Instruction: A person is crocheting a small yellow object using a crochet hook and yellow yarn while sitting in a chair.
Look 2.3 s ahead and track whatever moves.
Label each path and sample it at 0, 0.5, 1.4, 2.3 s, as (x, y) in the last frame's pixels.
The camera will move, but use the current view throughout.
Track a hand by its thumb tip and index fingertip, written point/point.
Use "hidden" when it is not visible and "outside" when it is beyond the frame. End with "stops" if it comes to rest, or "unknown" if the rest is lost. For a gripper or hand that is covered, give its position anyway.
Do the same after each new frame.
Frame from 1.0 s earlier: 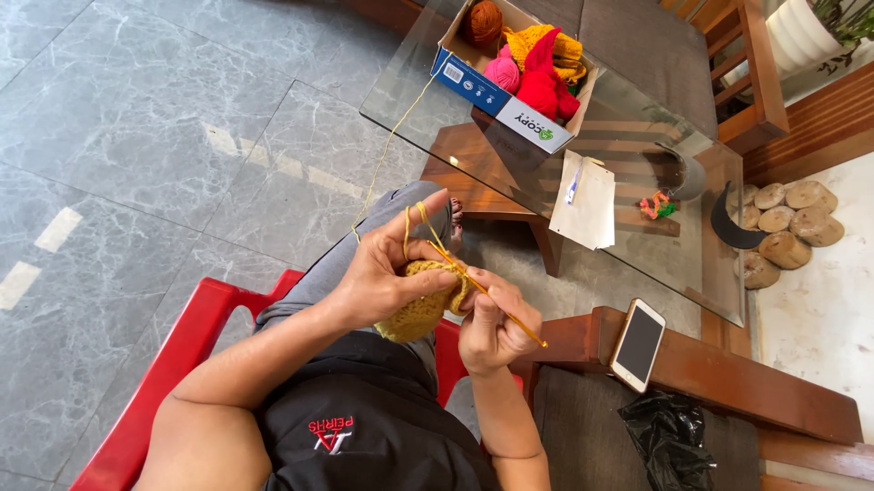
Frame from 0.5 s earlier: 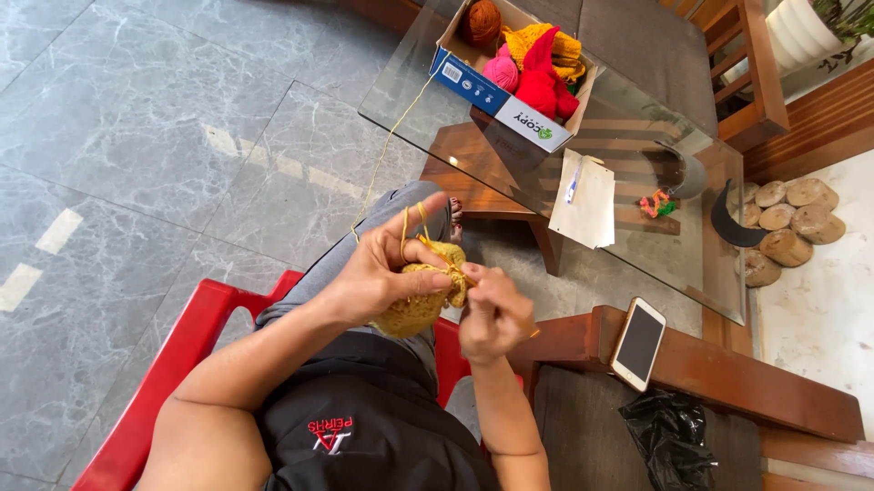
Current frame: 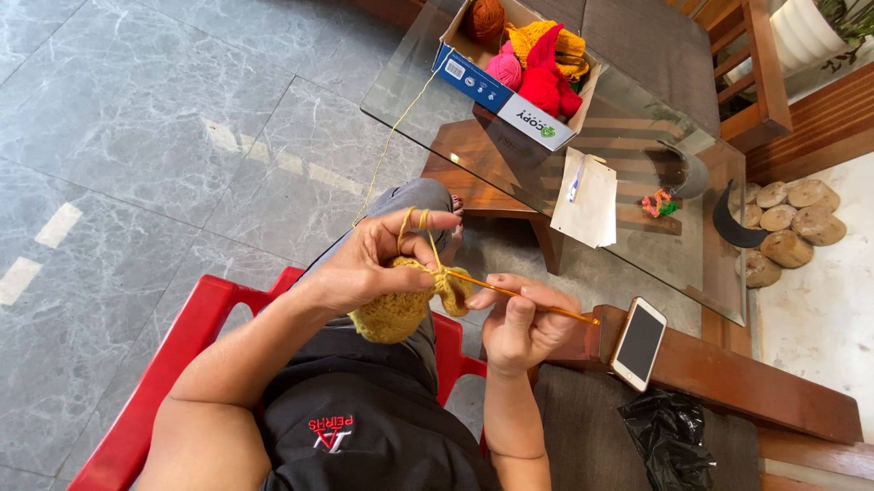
orange crochet hook: (519, 296) (518, 301) (520, 267) (504, 259)
left hand: (436, 285)/(458, 217) (436, 303)/(462, 256) (453, 291)/(464, 235) (455, 291)/(465, 224)
right hand: (526, 300)/(528, 297) (524, 300)/(528, 299) (529, 264)/(533, 257) (511, 257)/(510, 255)

